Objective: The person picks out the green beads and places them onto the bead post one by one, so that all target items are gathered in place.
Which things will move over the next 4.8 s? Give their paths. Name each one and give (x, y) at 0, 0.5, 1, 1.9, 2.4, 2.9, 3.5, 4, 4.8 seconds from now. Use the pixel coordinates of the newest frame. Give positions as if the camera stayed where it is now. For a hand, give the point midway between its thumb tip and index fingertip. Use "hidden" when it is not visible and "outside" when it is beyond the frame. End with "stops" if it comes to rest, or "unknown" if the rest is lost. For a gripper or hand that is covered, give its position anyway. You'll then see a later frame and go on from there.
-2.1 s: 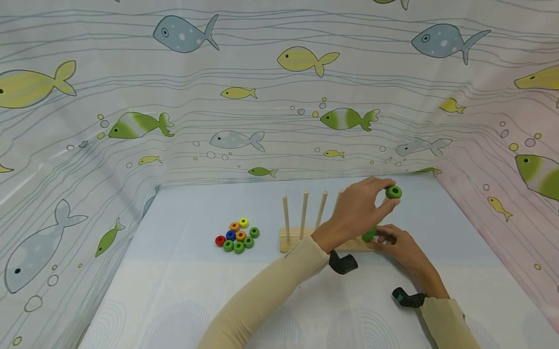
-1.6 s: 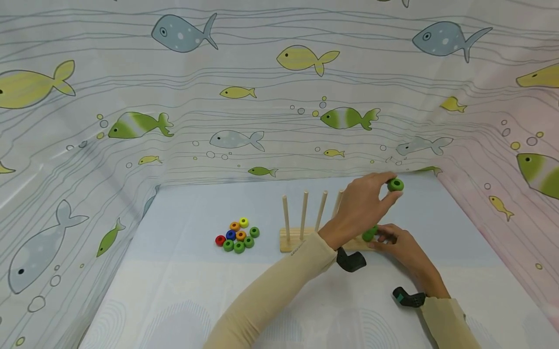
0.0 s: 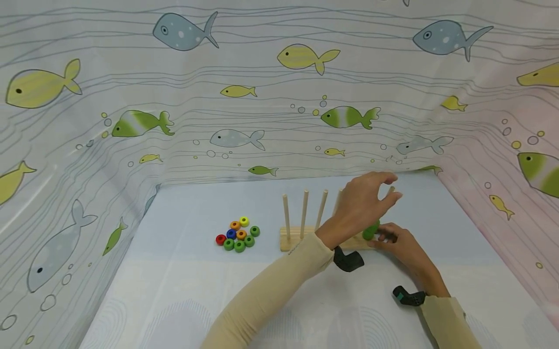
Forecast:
left hand: (396, 187) (390, 189) (369, 194) (316, 195) (292, 197) (270, 209) (251, 223) (239, 232) (222, 242)

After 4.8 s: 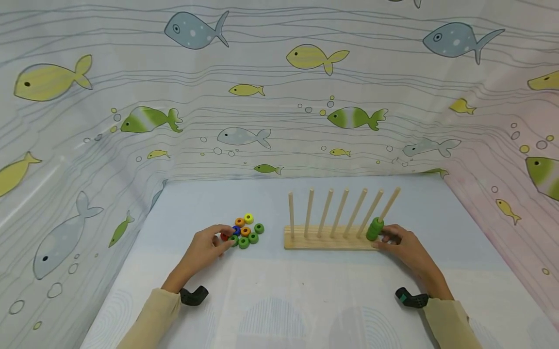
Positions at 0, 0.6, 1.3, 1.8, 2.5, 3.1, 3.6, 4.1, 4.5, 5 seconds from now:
green wooden bead: (233, 240) (233, 240) (233, 244) (231, 239) (237, 226) (249, 211) (262, 200) (272, 191) (280, 185) (291, 179)
left hand: (228, 239) (229, 242) (229, 245) (227, 242) (234, 229) (246, 213) (259, 202) (270, 193) (278, 187) (289, 181)

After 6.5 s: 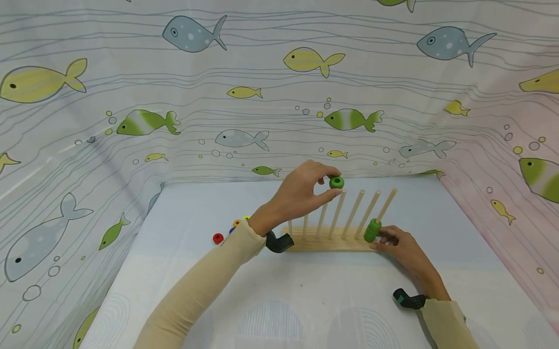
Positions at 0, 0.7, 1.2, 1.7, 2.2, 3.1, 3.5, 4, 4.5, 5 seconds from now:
green wooden bead: (336, 182) (359, 184) (376, 184) (388, 184) (393, 185) (377, 219) stops
left hand: (336, 186) (360, 187) (376, 187) (389, 185) (394, 187) (396, 190) (383, 186) (358, 184) (335, 185) (313, 186)

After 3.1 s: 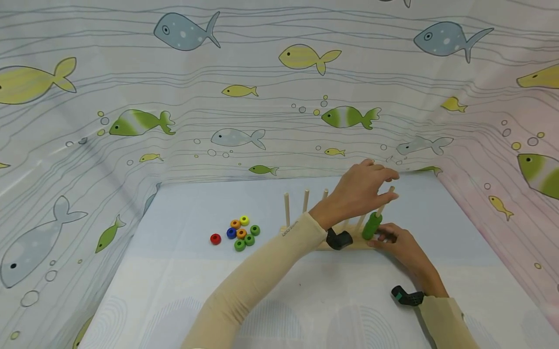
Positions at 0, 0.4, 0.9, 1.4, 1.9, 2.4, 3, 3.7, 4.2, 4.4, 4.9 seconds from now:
left hand: (394, 188) (381, 185) (355, 183) (332, 185) (310, 186) (294, 192) (279, 207) (262, 219) (250, 232) (244, 236) (232, 247)

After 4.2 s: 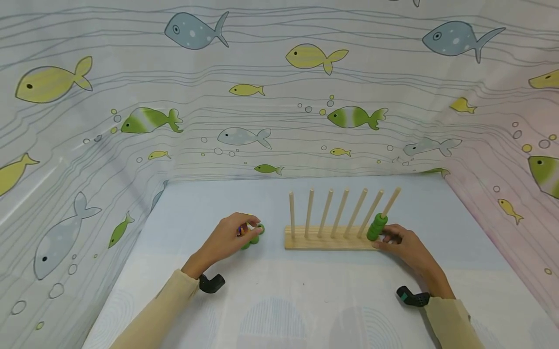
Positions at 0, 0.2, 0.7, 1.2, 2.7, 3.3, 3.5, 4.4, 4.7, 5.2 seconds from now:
green wooden bead: (245, 245) (245, 245) (245, 245) (245, 245) (243, 244) (242, 238) (241, 236) (242, 225) (242, 220) (246, 211)
left hand: (254, 229) (248, 234) (236, 244) (233, 248) (240, 247) (238, 241) (238, 239) (239, 228) (239, 222) (243, 214)

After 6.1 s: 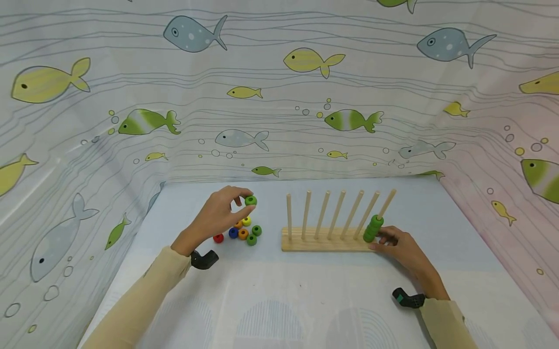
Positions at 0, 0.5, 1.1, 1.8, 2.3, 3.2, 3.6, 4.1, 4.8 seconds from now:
green wooden bead: (251, 201) (255, 194) (265, 187) (278, 183) (285, 180) (306, 177) (318, 179) (332, 181) (354, 181)
left hand: (247, 204) (252, 197) (262, 191) (275, 186) (283, 183) (304, 179) (317, 182) (330, 185) (354, 184)

